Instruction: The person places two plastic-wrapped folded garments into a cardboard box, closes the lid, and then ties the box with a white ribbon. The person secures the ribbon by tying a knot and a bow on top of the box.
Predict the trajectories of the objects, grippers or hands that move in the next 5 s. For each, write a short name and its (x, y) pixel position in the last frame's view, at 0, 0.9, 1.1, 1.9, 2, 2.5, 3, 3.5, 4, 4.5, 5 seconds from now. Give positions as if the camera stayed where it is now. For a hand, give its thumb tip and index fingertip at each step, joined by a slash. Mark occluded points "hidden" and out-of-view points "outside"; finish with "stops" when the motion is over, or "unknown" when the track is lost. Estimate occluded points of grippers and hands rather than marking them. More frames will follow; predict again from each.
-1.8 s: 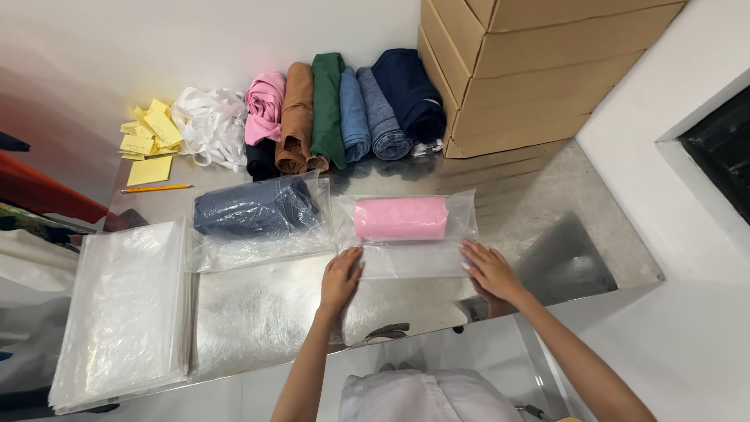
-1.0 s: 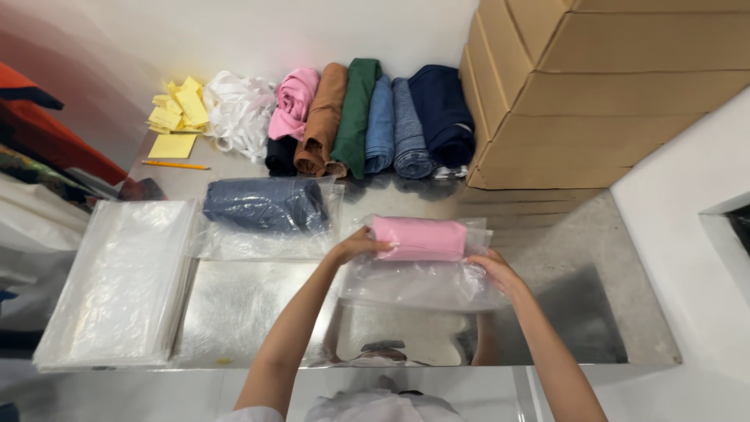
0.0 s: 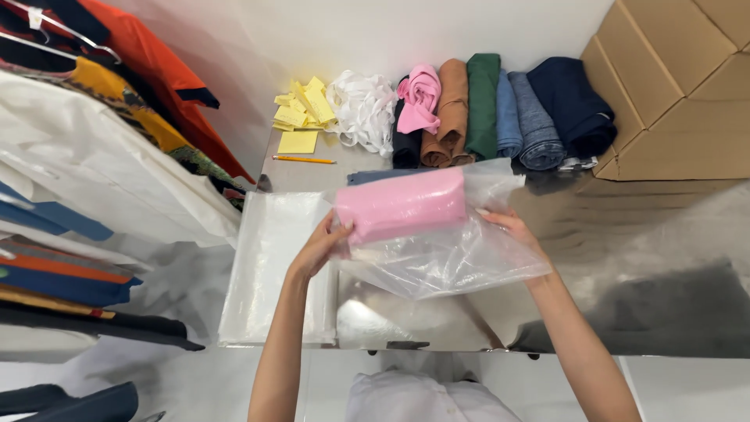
pink garment in clear plastic bag: (410, 216) (398, 239) (394, 237) (393, 233) (392, 231) (407, 228) stops
brown cardboard box: hidden hidden hidden hidden hidden hidden outside outside outside outside (703, 177)
left hand: (356, 221)/(346, 203) (359, 239)/(344, 222) (356, 237)/(337, 222) (388, 256)/(378, 263) (407, 243)/(399, 253) (562, 130)/(559, 137) outside outside outside (679, 13)/outside (579, 241)/(615, 239)
right hand: (478, 219)/(478, 208) (460, 246)/(464, 243) (455, 252)/(465, 246) (459, 256)/(465, 248) (482, 251)/(488, 241) (724, 200)/(720, 188) outside outside outside outside (744, 286)/outside

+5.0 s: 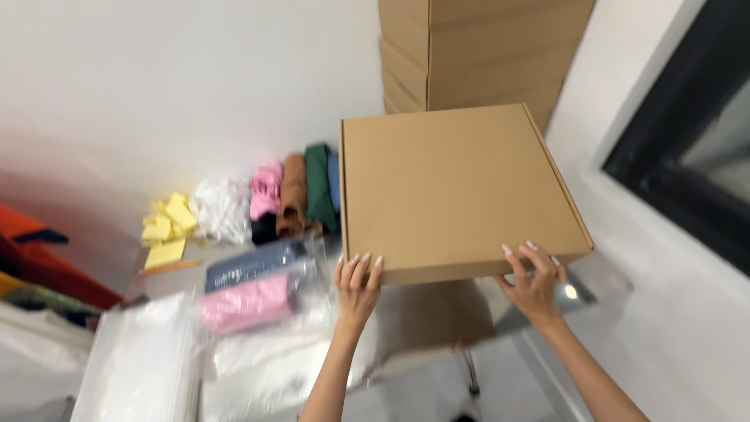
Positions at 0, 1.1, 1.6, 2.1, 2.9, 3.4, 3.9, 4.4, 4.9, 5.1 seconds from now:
pink garment in clear plastic bag: (250, 311) (250, 311) (250, 311) (250, 311) (250, 311) (250, 311) (250, 311) (263, 304) (272, 311) (275, 320)
brown cardboard box: (455, 193) (449, 261) (472, 280) (461, 268) (468, 262) stops
left hand: (371, 270)/(382, 260) (380, 314)/(390, 308) (375, 182)/(388, 171) (370, 141)/(366, 113) (326, 286)/(331, 276) outside/(193, 417) (179, 341)/(172, 357) (213, 300)/(199, 313) (233, 313)/(229, 325) (229, 326)/(234, 335)
right hand: (498, 266)/(505, 253) (533, 308)/(526, 302) (597, 160)/(583, 158) (547, 135)/(547, 125) (477, 225)/(470, 219) (336, 318)/(334, 315) (312, 306)/(326, 293) (316, 279)/(339, 270) (328, 283)/(334, 279) (329, 284)/(332, 282)

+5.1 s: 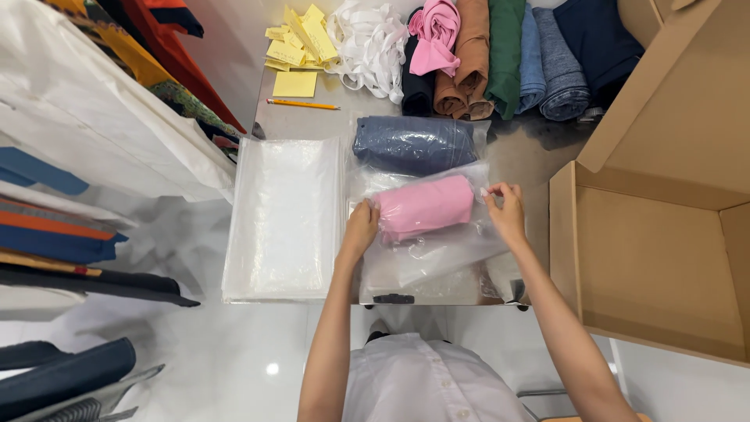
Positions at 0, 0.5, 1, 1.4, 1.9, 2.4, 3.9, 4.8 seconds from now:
pink garment in clear plastic bag: (427, 215) (431, 236) (434, 228) stops
blue jeans in clear plastic bag: (415, 148) (415, 148) (416, 141) (433, 133) (537, 150) (674, 217) (645, 201) (659, 197)
left hand: (377, 205)/(375, 213) (380, 214)/(369, 219) (391, 142)/(353, 133) (404, 132)/(377, 122) (485, 159)/(467, 121) (622, 226)/(613, 188) (590, 214)/(582, 213) (383, 215)/(342, 213)
right hand: (485, 193)/(488, 191) (501, 231)/(502, 232) (457, 146)/(493, 142) (470, 135)/(479, 141) (590, 193)/(605, 186) (708, 257)/(716, 241) (667, 240)/(661, 241) (479, 232)/(501, 224)

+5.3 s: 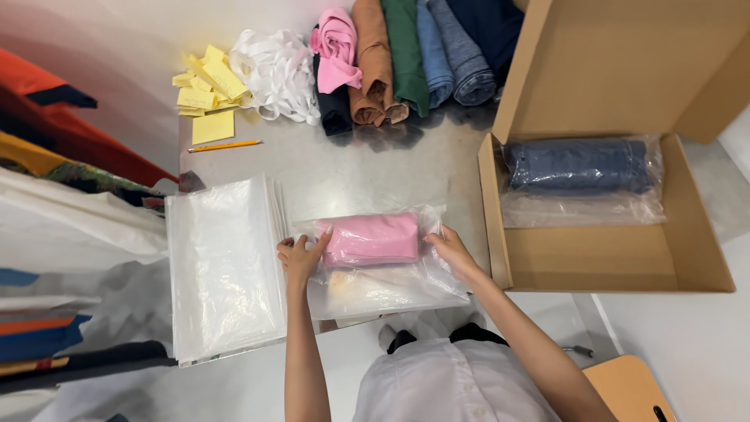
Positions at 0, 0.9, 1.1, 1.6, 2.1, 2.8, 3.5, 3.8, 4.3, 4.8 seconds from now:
pink garment in clear plastic bag: (371, 249) (594, 213) (593, 216) (582, 222) (587, 219) (577, 222) (577, 221) (577, 221) hidden hidden
brown cardboard box: (600, 182) (600, 182) (600, 182) (600, 182) (600, 182) (600, 182) (586, 176) (591, 157) (585, 196) (631, 205)
left hand: (333, 231)/(308, 240) (554, 213)/(528, 200) (541, 211)/(502, 192) (553, 222)/(509, 205) (569, 249)/(566, 248) (542, 242)/(545, 256) (487, 112)/(478, 121) (482, 140)/(479, 149) (452, 184)/(456, 179) (535, 191)/(516, 186)
right hand: (426, 237)/(422, 230) (645, 205)/(646, 193) (637, 206)/(645, 196) (628, 214)/(636, 208) (608, 255)/(592, 250) (612, 238)/(603, 248) (679, 220)/(685, 190) (674, 218)/(679, 188) (710, 199)/(702, 183) (717, 229)/(713, 200)

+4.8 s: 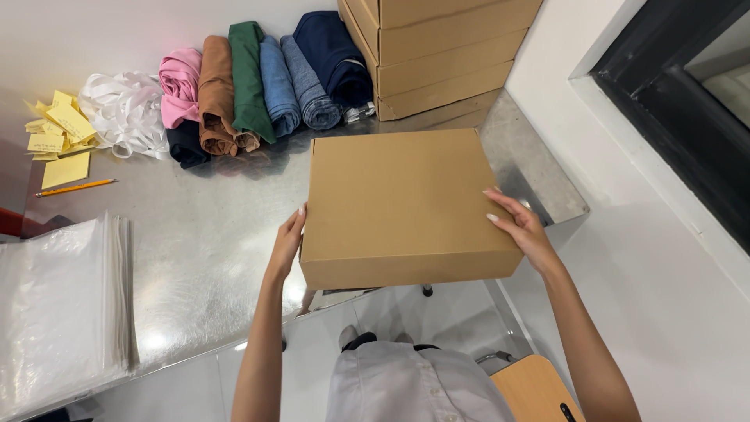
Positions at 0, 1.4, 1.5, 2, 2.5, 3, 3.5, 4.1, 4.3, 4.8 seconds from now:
left hand: (308, 201)/(314, 198) (316, 242)/(303, 251) (315, 241)/(302, 250) (319, 235)/(303, 228) (326, 229)/(308, 219) (319, 228)/(302, 221) (315, 239)/(313, 241) (306, 243)/(306, 244) stops
right hand: (490, 220)/(487, 194) (493, 230)/(510, 237) (492, 229)/(510, 243) (477, 197)/(496, 201) (483, 184)/(489, 192) (477, 186)/(482, 188) (488, 229)/(496, 237) (472, 251)/(492, 229) (409, 278)/(409, 238) (444, 199)/(462, 179)

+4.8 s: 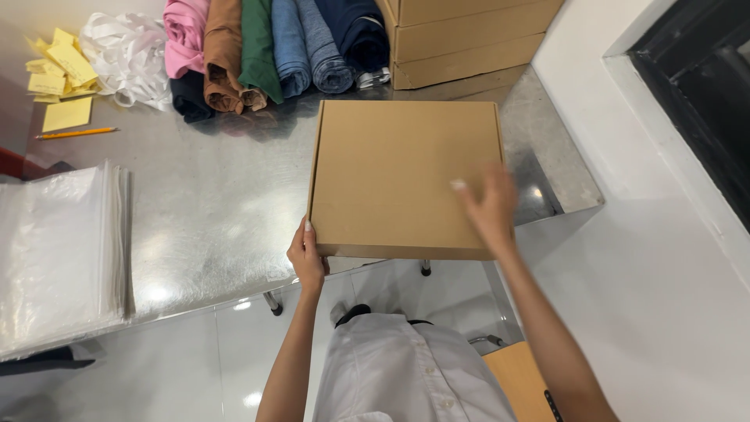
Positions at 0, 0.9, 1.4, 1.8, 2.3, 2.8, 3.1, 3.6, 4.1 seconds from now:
brown cardboard box: (408, 178) (294, 191) (313, 182) stops
left hand: (313, 222)/(314, 213) (180, 271)/(181, 262) (20, 221)/(39, 213) outside/(17, 180) (87, 121)/(101, 124) (126, 97)/(143, 100) (127, 76)/(157, 85) (182, 90)/(202, 95) (153, 81)/(185, 89)
right hand: (459, 184)/(480, 164) (357, 165)/(367, 147) (213, 128)/(210, 123) (135, 176)/(148, 155) (159, 154)/(164, 138) (149, 77)/(151, 66) (142, 45)/(150, 38) (126, 63)/(127, 57) (156, 50)/(157, 48)

